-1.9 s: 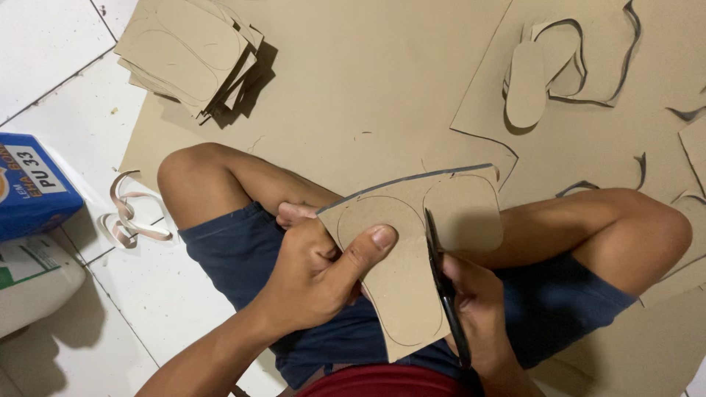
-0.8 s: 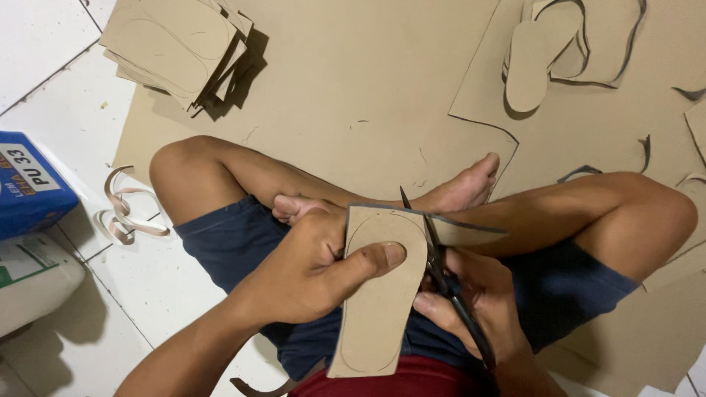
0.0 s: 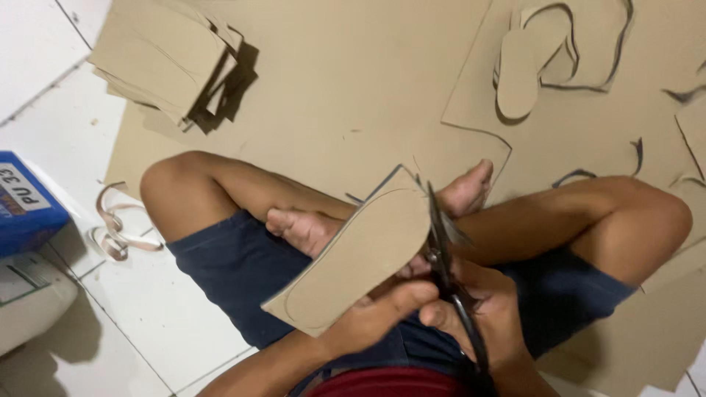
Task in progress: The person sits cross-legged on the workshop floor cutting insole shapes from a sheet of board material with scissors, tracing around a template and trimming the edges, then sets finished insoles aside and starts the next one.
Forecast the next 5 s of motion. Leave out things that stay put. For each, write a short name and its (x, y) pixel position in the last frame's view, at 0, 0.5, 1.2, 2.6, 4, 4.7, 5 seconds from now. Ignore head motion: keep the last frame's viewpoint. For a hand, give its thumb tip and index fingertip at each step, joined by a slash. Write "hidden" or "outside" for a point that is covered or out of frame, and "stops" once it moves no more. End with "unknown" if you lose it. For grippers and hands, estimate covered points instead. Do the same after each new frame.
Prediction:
black-handled scissors: (440, 254) (437, 278) (436, 278) (426, 275) (440, 301) (450, 311) (464, 334)
tan insole with grey back: (353, 256) (349, 272) (338, 266) (335, 219) (382, 261) (405, 289) (415, 299)
tan board piece with traced outline: (450, 229) (365, 203) (381, 180) (417, 164) (421, 173) (368, 206) (396, 193)
left hand: (410, 249)/(420, 195) (402, 247)/(461, 177) (379, 258)/(395, 262) (347, 226)/(365, 218) (391, 261)/(409, 260) (397, 262)/(413, 255) (404, 266)/(417, 263)
right hand: (430, 312)/(427, 265) (436, 337)/(412, 279) (441, 331)/(413, 275) (422, 338)/(409, 293) (410, 315)/(406, 282) (419, 308)/(416, 279) (424, 305)/(419, 292)

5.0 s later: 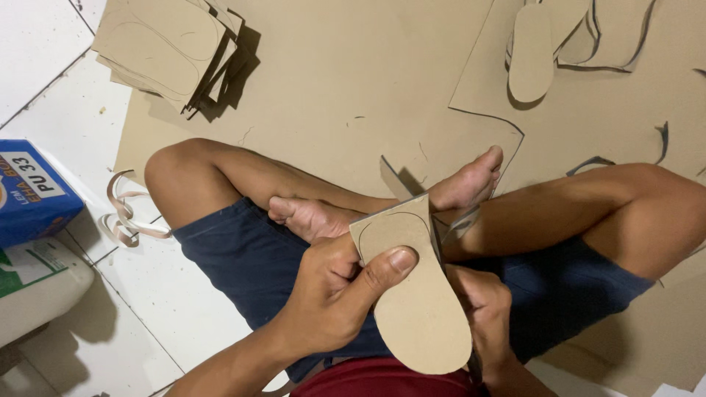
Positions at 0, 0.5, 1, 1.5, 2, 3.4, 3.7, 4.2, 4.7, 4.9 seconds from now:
black-handled scissors: (468, 325) (441, 286) (436, 282) (431, 275) (435, 258) (433, 258) (434, 261) (437, 260) (434, 256) (432, 253)
tan insole with grey back: (415, 290) (401, 304) (382, 310) (368, 305) (349, 259) (337, 235) (338, 237) (340, 234) (334, 220) (331, 218)
tan board piece with traced outline: (397, 182) (382, 208) (385, 200) (385, 198) (381, 184) (390, 162) (383, 164) (399, 161) (402, 162) (407, 162)
left hand: (403, 257)/(418, 254) (400, 266)/(416, 273) (394, 268)/(412, 273) (391, 268)/(412, 277) (393, 228)/(395, 232) (372, 226)/(388, 230) (377, 229)/(399, 235) (388, 233)/(412, 253) (377, 232)/(377, 250) (376, 236)/(379, 240)
right hand: (427, 295)/(423, 283) (420, 306)/(415, 283) (417, 313)/(408, 279) (416, 316)/(414, 294) (420, 305)/(416, 283) (426, 305)/(406, 262) (439, 308)/(400, 246) (445, 312)/(417, 272) (446, 318)/(410, 263) (449, 323)/(411, 265)

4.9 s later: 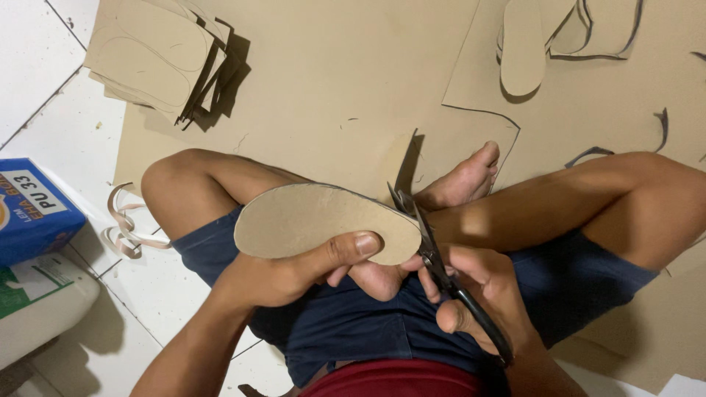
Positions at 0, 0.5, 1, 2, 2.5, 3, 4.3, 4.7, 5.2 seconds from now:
black-handled scissors: (430, 254) (434, 266) (438, 278) (502, 206) (533, 196) (543, 232) (493, 202) (479, 195) (479, 193)
tan insole with grey back: (327, 223) (326, 216) (327, 213) (419, 243) (415, 235) (437, 232) (433, 234) (428, 223) (426, 212)
left hand: (372, 239)/(376, 243) (369, 243)/(381, 239) (367, 239)/(362, 246) (405, 253)/(419, 234) (398, 239)/(410, 223) (419, 246)/(428, 224) (417, 255)/(433, 225) (410, 246)/(429, 210) (402, 215)/(386, 164)
right hand: (449, 324)/(410, 266) (447, 329)/(435, 287) (427, 299)/(444, 296) (457, 234)/(460, 245) (483, 216)/(476, 239) (533, 261)/(502, 258) (473, 230)/(456, 229) (461, 224)/(451, 229) (455, 220)/(449, 223)

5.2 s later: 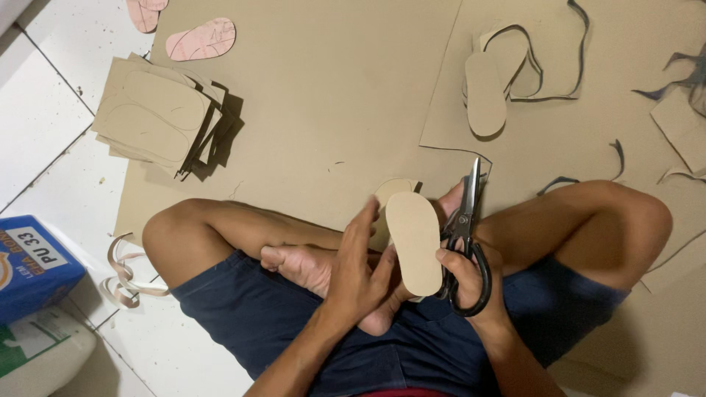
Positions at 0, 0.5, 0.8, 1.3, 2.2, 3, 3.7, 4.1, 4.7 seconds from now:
black-handled scissors: (463, 223) (459, 222) (456, 223) (452, 223) (462, 222) (483, 215) (670, 228) (580, 97) (437, 167)
tan insole with grey back: (416, 244) (412, 242) (410, 241) (406, 240) (411, 243) (428, 220) (649, 132) (511, 86) (426, 112)
tan board piece with traced outline: (394, 190) (392, 189) (391, 189) (390, 189) (381, 190) (372, 222) (370, 225) (370, 224) (378, 227)
left hand: (392, 249)/(373, 202) (419, 247)/(417, 234) (419, 250)/(417, 235) (418, 251)/(416, 232) (389, 253)/(401, 228) (369, 241)/(375, 233) (373, 244)/(377, 234) (370, 242)/(374, 235) (391, 244)/(394, 231)
right hand: (444, 251)/(439, 253) (439, 249)/(436, 252) (436, 248)/(433, 252) (432, 246)/(429, 254) (440, 247)/(435, 248) (463, 229)/(454, 229) (632, 174)/(650, 173) (534, 121)/(542, 139) (425, 190)/(435, 193)

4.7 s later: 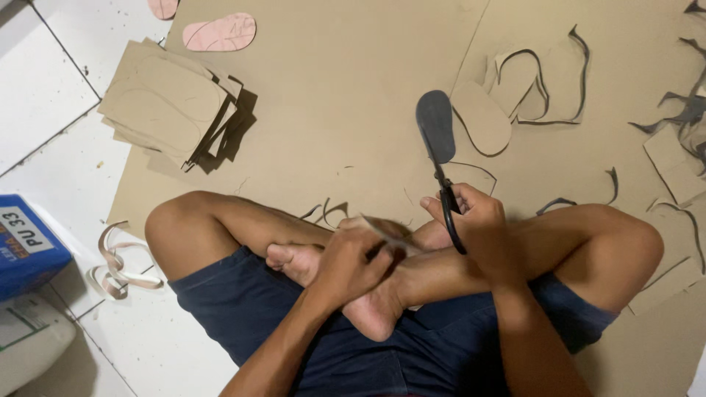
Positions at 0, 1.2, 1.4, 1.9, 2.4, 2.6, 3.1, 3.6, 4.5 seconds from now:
black-handled scissors: (441, 179) (442, 174) (435, 174) (431, 173) stops
tan board piece with traced outline: (381, 234) (380, 216) stops
left hand: (393, 251)/(396, 239) (388, 204)/(378, 217) stops

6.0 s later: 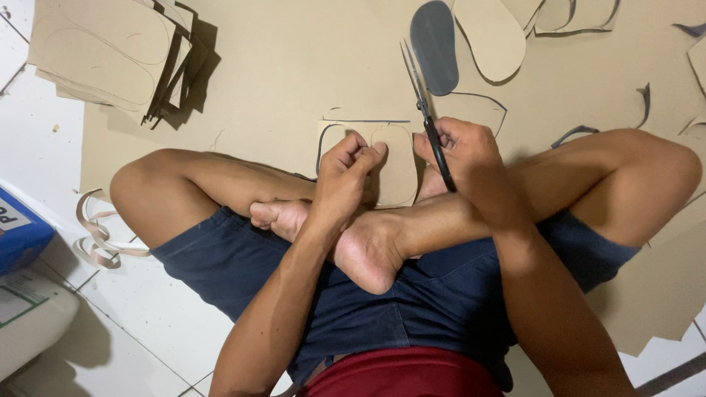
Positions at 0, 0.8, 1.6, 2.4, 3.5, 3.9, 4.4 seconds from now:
left hand: (380, 145)/(369, 162) (381, 146)/(371, 163) (380, 147)/(369, 163) (379, 146)/(369, 163) (377, 149)/(374, 163) (376, 147)/(385, 145) (368, 143)/(383, 140)

